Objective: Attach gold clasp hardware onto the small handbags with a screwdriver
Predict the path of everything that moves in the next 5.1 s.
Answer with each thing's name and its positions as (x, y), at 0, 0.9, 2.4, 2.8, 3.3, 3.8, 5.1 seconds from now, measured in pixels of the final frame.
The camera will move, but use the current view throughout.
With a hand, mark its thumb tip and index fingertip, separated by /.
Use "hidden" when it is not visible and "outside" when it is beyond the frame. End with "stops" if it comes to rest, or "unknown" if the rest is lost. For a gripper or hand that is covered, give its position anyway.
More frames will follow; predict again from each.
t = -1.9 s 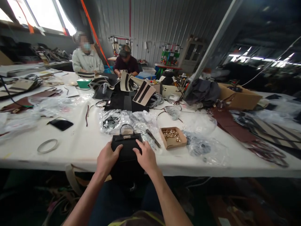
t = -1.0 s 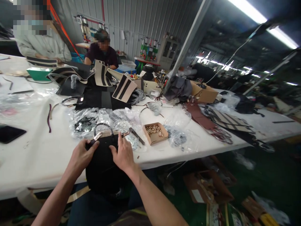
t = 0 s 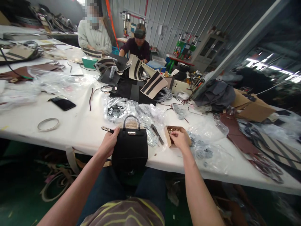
left hand: (122, 126)/(123, 131) (123, 127)/(123, 132) (124, 134)/(126, 132) (124, 134)/(125, 131) (125, 136)/(126, 135) (124, 138)/(124, 138) (125, 136)/(126, 135)
right hand: (170, 134)/(170, 135) (134, 146)/(129, 144) (136, 137)/(132, 136) (136, 138)/(132, 136) (133, 138)/(132, 142) (132, 140)/(132, 144) (134, 141)/(131, 144)

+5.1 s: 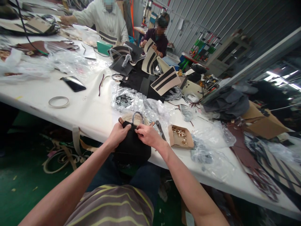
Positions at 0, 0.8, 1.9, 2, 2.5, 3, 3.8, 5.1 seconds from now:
small gold clasp piece: (136, 129) (138, 130) (135, 135) (136, 135) (133, 134) (136, 135) hidden hidden
left hand: (131, 126)/(132, 125) (133, 125)/(130, 126) (134, 138)/(132, 133) (134, 138)/(132, 132) (131, 136)/(127, 130) (135, 135)/(129, 129) (131, 132)/(126, 129) (132, 127)/(127, 127)
right hand: (138, 133)/(135, 135) (140, 129)/(144, 116) (136, 137)/(139, 135) (136, 136)/(138, 132) (135, 137)/(134, 130) (136, 135)/(137, 130) (148, 128)/(151, 120) (161, 110)/(158, 116)

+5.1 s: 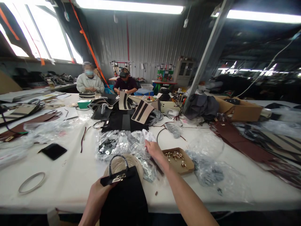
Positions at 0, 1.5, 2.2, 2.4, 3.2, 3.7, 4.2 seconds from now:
small black handbag: (124, 198) (124, 203) (123, 206) (123, 204) (123, 203) (124, 202) (124, 205)
small white plastic bag: (168, 139) (168, 139) (167, 140) (167, 139) (167, 140) (169, 139) (172, 135)
right hand: (146, 142)/(146, 149) (164, 143)/(166, 140) (167, 134)/(168, 136) (168, 133)/(168, 135) (167, 136)/(169, 137) (168, 129)/(172, 127) (171, 120)/(173, 119)

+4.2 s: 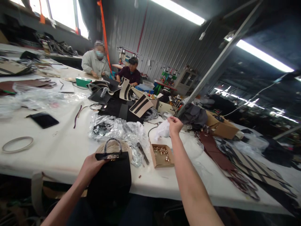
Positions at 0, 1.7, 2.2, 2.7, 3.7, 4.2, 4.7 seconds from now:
small black handbag: (111, 175) hidden hidden (110, 169) (116, 155) (106, 157) (108, 174)
small white plastic bag: (163, 129) (166, 127) (153, 138) (136, 153) hidden hidden (79, 158)
right hand: (166, 116)/(167, 116) (173, 129)/(174, 130) unknown

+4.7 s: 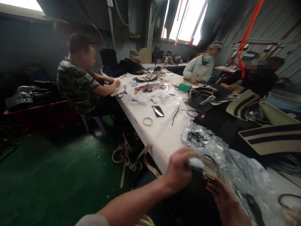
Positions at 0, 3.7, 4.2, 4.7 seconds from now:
small black handbag: (198, 195) hidden hidden (206, 173)
clear plastic bag with pink mark: (167, 100) (170, 99) (180, 109) (181, 116)
right hand: (230, 194)/(216, 182) (165, 107)/(165, 108) (194, 108)/(193, 110) (185, 121)/(182, 120)

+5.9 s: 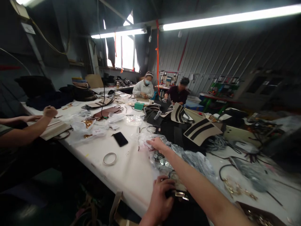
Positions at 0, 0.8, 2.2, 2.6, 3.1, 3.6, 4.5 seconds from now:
small black handbag: (182, 207) outside outside stops
small white plastic bag: hidden (220, 183) (224, 202) (229, 208) (236, 209) (238, 212) (242, 211)
left hand: (173, 199)/(180, 193) (176, 192)/(179, 190) (239, 219)/(224, 209) (244, 220)/(230, 214) (255, 225)/(236, 217) outside/(238, 219) outside/(246, 221)
right hand: (145, 139)/(147, 141) (228, 181)/(218, 186) (242, 210)/(229, 202) (245, 215)/(231, 203) (254, 214)/(224, 205) (262, 216)/(233, 202) (257, 210)/(249, 203)

